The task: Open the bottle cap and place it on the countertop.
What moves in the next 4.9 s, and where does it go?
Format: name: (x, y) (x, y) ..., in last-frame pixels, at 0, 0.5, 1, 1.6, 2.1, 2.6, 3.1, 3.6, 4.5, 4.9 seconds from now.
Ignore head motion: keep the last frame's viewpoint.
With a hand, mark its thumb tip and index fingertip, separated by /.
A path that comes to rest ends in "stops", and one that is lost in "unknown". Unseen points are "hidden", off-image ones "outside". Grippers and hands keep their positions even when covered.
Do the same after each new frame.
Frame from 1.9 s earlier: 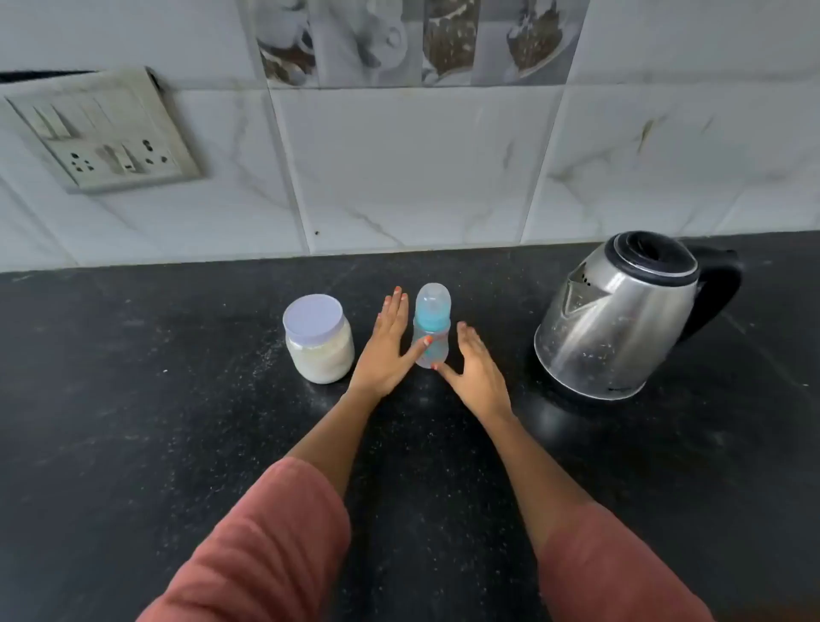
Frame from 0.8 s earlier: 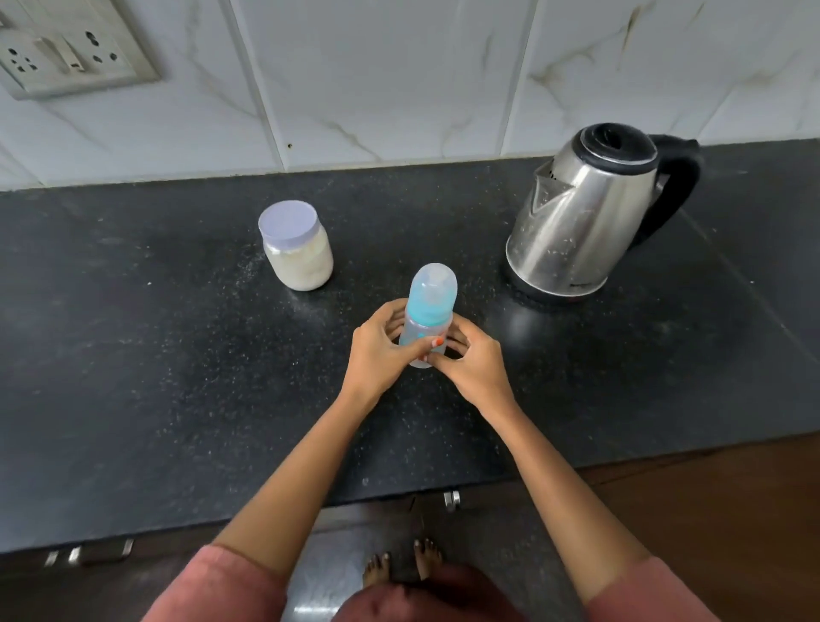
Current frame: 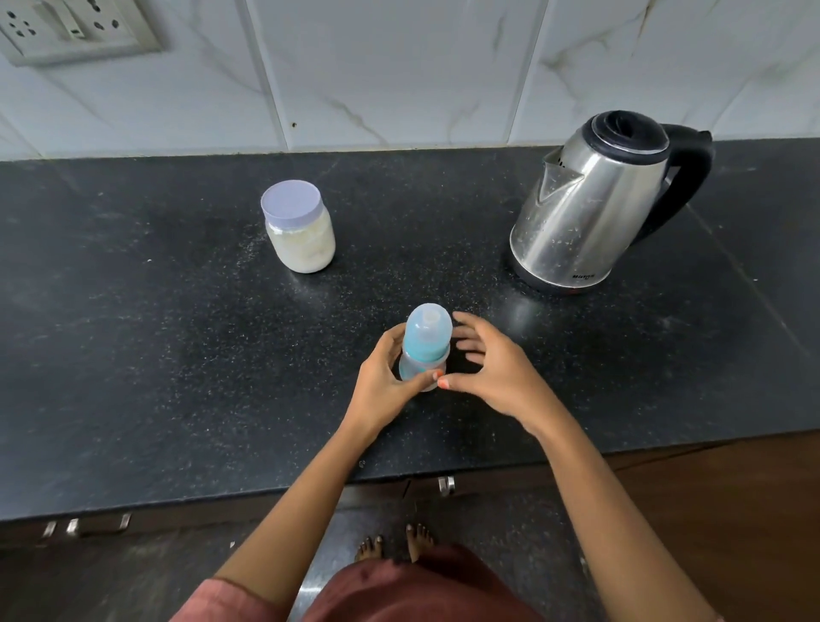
blue and clear bottle cap: (428, 333) (413, 336) (416, 342) (420, 330) (424, 334) (425, 334) (423, 334) (424, 334) (454, 303) (548, 329)
left hand: (442, 375)/(416, 325) (442, 374)/(428, 343) (442, 376)/(424, 338) (442, 375)/(427, 333) stops
right hand: (434, 383)/(448, 312) (408, 349)/(411, 309) (429, 361)/(398, 339) (406, 354)/(404, 304) (405, 349)/(396, 304) (408, 350)/(396, 302) (407, 351)/(393, 314) (404, 352)/(394, 312) (448, 299)/(448, 264) (540, 331)/(548, 293)

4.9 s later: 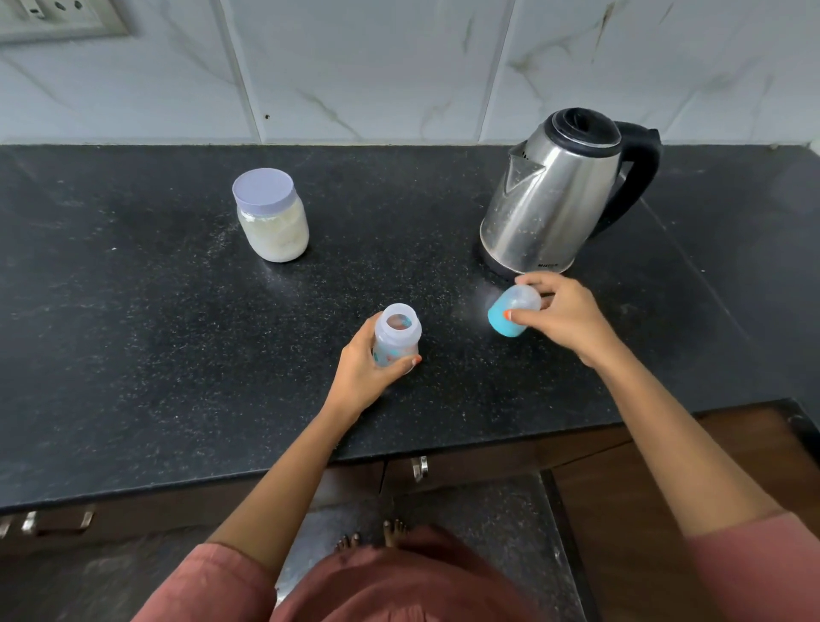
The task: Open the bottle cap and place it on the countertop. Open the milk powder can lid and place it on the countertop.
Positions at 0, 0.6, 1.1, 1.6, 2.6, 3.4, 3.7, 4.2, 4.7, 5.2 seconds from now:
blue and clear bottle cap: (514, 310) (501, 338) (487, 333) stops
clear jar of milk powder: (275, 231) (275, 231) (275, 231) (272, 228) (256, 327) (243, 357) (234, 360) (236, 353) (235, 355) (254, 357)
round lavender jar lid: (263, 190) (263, 190) (263, 190) (262, 187) (242, 284) (237, 314) (224, 308) (228, 312) (232, 319) (227, 315)
left hand: (416, 360)/(399, 315) (388, 375)/(370, 323) (300, 286)/(272, 256) (286, 245)/(251, 200) (274, 352)/(236, 280) (273, 384)/(238, 303) (290, 356)/(258, 294) (285, 359)/(251, 291) (271, 371)/(257, 301) (275, 371)/(257, 301)
right hand: (506, 313)/(514, 278) (480, 323)/(488, 286) (351, 239)/(349, 222) (281, 240)/(289, 190) (261, 344)/(280, 265) (234, 363)/(274, 271) (198, 316)/(263, 287) (204, 333)/(248, 293) (220, 351)/(226, 306) (196, 317)/(225, 273)

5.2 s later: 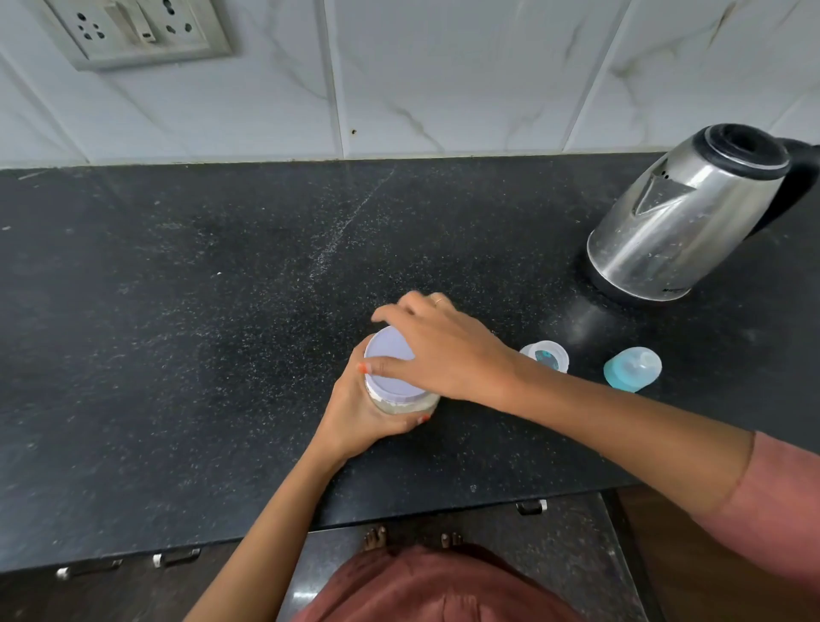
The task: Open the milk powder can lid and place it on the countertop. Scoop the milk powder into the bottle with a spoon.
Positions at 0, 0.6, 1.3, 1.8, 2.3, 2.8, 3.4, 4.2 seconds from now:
clear jar of milk powder: (404, 400) (398, 405) (397, 405) (399, 406) (403, 373) stops
round lavender jar lid: (397, 363) (388, 363) (393, 358) (392, 360) (392, 264) (370, 279) stops
right hand: (359, 362)/(370, 310) (350, 392)/(354, 328) (362, 387)/(375, 318) (373, 391)/(363, 321) (379, 292)/(368, 234) (365, 298)/(355, 253) (402, 298)/(397, 295) (407, 347)/(403, 332)

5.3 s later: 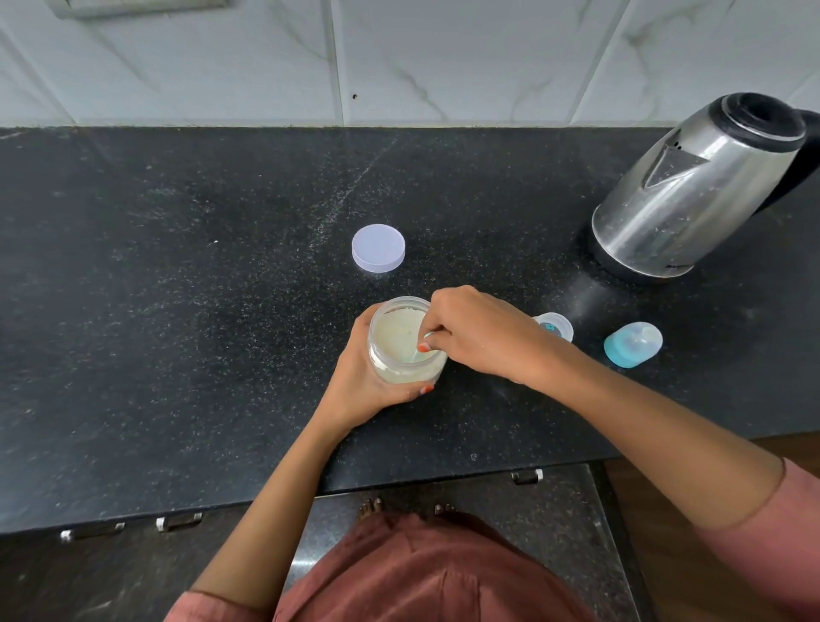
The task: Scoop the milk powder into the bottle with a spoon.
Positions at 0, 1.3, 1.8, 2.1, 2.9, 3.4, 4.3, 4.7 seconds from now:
right hand: (415, 334)/(412, 333) (407, 336)/(402, 336) (407, 334)/(401, 334) (410, 335)/(404, 335) (425, 309)/(420, 310) (408, 338)/(400, 340) (403, 329)/(397, 330) (408, 329)/(402, 330)

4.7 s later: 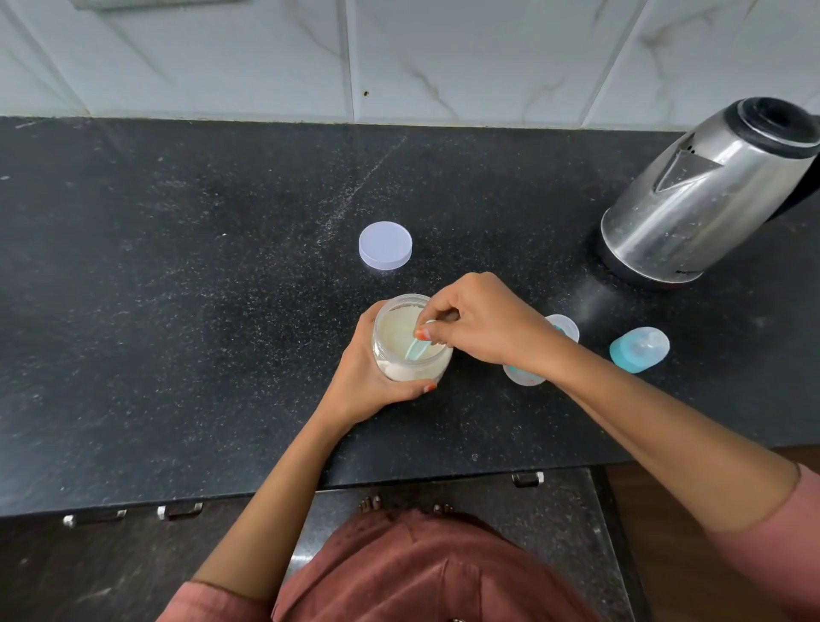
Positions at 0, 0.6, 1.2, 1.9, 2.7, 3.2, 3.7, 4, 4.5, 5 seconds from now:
clear plastic baby bottle: (559, 331) (559, 331) (559, 331) (559, 331) (559, 331) (562, 358) (503, 418) (430, 418) (375, 371) (385, 361)
small mint green scoop: (416, 349) (411, 350) (419, 342) (436, 316) (441, 306) (443, 301) (439, 314) (439, 315) (441, 287) (423, 294)
left hand: (437, 386)/(407, 302) (439, 386)/(407, 302) (438, 386)/(407, 303) (420, 406)/(366, 334) (554, 387)/(513, 321) (564, 376)/(543, 320) (513, 436)/(483, 371) (455, 435)/(408, 363) (409, 381)/(373, 320) (412, 362)/(390, 310)
right hand: (413, 326)/(407, 328) (408, 327)/(402, 326) (439, 315)/(430, 317) (465, 296)/(457, 292) (472, 285)/(463, 281) (475, 282)/(466, 277) (469, 296)/(459, 292) (468, 300)/(461, 296) (478, 273)/(473, 268) (456, 288)/(455, 274)

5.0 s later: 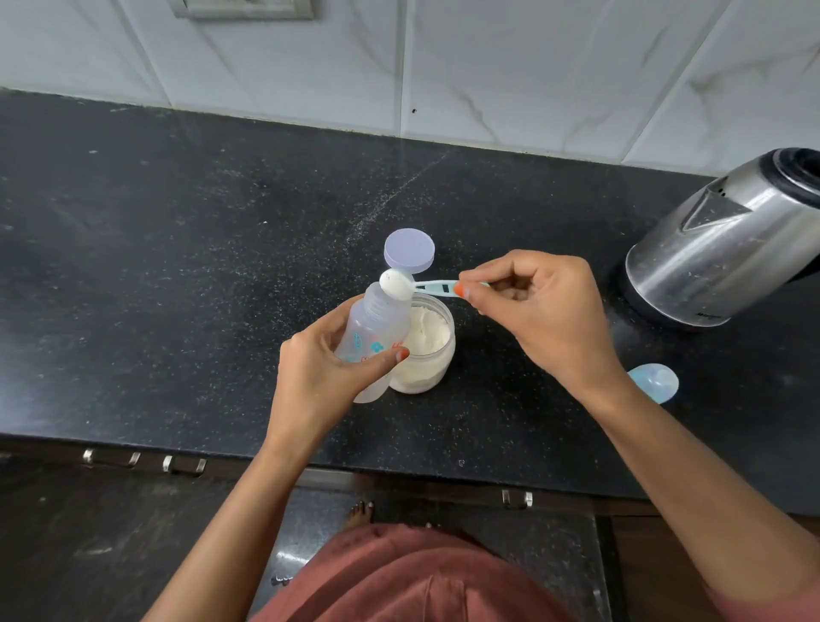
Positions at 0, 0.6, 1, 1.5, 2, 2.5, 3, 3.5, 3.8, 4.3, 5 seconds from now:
clear plastic baby bottle: (374, 336) (378, 334) (378, 334) (377, 333) (377, 334) (377, 330) (375, 333) (373, 335) (366, 334) (342, 344) (355, 356)
small mint green scoop: (424, 287) (417, 287) (417, 288) (415, 285) (417, 287) (427, 305) (424, 313) (427, 308) (439, 297) (407, 327) (410, 334)
left hand: (408, 352)/(392, 298) (411, 344)/(397, 297) (410, 343)/(400, 296) (410, 347)/(398, 298) (409, 349)/(396, 298) (412, 353)/(395, 292) (410, 355)/(385, 288) (408, 355)/(383, 291) (398, 353)/(380, 299) (373, 367)/(354, 311) (382, 391)/(368, 321)
right hand: (456, 286)/(456, 273) (455, 299)/(464, 306) (456, 302)/(464, 309) (451, 306)/(460, 315) (457, 307)/(465, 313) (460, 326)/(467, 330) (450, 335)/(460, 337) (456, 334)/(464, 336) (469, 315)/(474, 312) (425, 322)/(426, 320) (453, 307)/(441, 307)

